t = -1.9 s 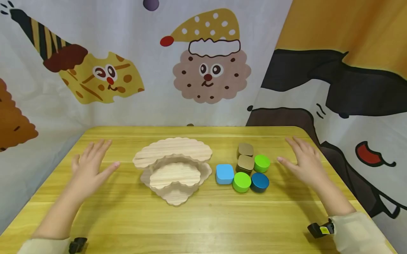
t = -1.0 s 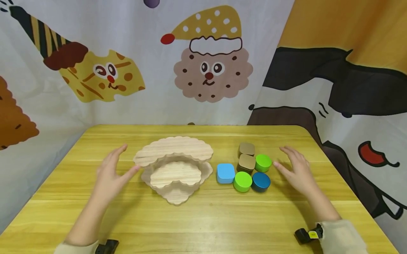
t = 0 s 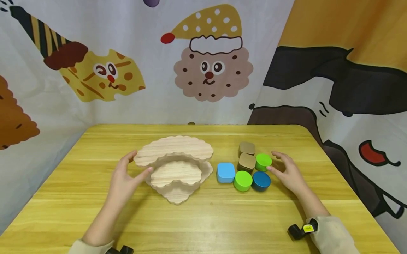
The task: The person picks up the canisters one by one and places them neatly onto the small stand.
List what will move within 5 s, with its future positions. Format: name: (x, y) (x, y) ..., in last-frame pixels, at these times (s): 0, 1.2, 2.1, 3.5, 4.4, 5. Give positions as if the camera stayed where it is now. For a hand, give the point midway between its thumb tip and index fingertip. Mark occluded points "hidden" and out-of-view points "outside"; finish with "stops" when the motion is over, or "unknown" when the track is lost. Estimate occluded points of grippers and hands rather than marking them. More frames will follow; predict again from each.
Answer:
round green canister: (263, 162) (263, 162) (267, 160) (256, 150) (216, 144) (178, 145)
right hand: (272, 160) (267, 162) (272, 159) (260, 150) (219, 143) (179, 145)

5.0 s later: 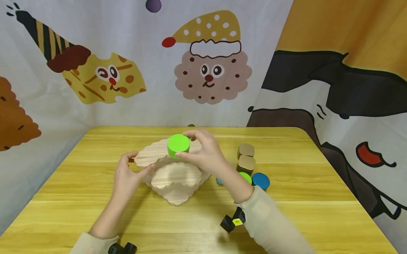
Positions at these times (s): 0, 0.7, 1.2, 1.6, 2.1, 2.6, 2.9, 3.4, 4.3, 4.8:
round green canister: (179, 146) (151, 148) (144, 151) stops
right hand: (179, 146) (151, 147) (143, 149) (143, 150) (143, 151) (146, 148) (153, 148) (175, 156) (219, 165) (224, 168)

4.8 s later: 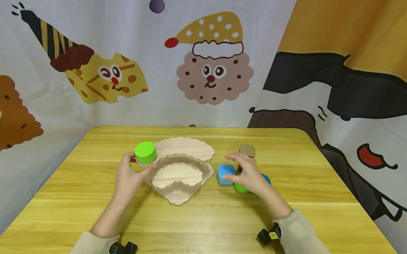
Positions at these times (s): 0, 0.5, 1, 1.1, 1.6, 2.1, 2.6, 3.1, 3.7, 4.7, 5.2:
square light blue canister: (226, 174) (226, 174) (226, 174) (226, 174) (227, 173) (229, 168) (227, 162) (213, 150) (189, 142) (167, 142) (166, 144)
right hand: (225, 168) (225, 172) (225, 174) (225, 174) (225, 173) (228, 167) (225, 162) (211, 150) (186, 141) (164, 140) (162, 142)

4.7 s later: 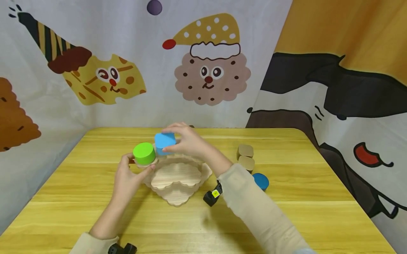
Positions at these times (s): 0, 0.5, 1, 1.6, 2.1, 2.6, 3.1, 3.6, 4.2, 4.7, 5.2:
right hand: (162, 141) (160, 142) (162, 140) (185, 145) (217, 153) (236, 158) (248, 160) (250, 163) stops

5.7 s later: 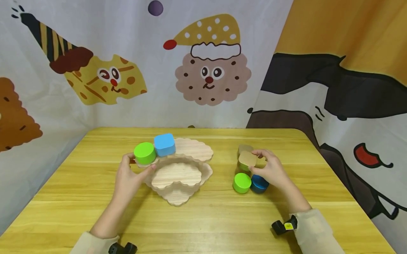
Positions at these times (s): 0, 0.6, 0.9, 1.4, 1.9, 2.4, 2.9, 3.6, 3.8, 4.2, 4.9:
square gold canister: (247, 161) (242, 155) (234, 149) (218, 141) (203, 136) (192, 136) (187, 139) (186, 143) stops
right hand: (252, 161) (247, 155) (240, 149) (223, 141) (207, 135) (195, 134) (190, 137) (189, 139) (189, 139) (203, 143) (235, 162)

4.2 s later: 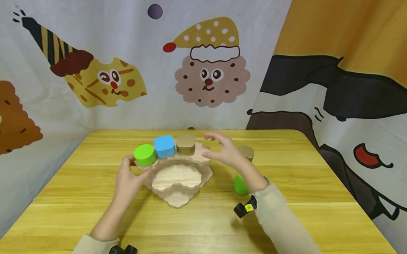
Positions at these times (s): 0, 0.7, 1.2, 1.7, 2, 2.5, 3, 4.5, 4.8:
round dark blue canister: (266, 181) (266, 181) (266, 181) (266, 181) (260, 185) (261, 181) (258, 171) (216, 146) (211, 145)
right hand: (203, 144) (234, 164) (250, 174) (258, 180) (259, 183) (260, 177) (257, 167) (215, 141) (209, 141)

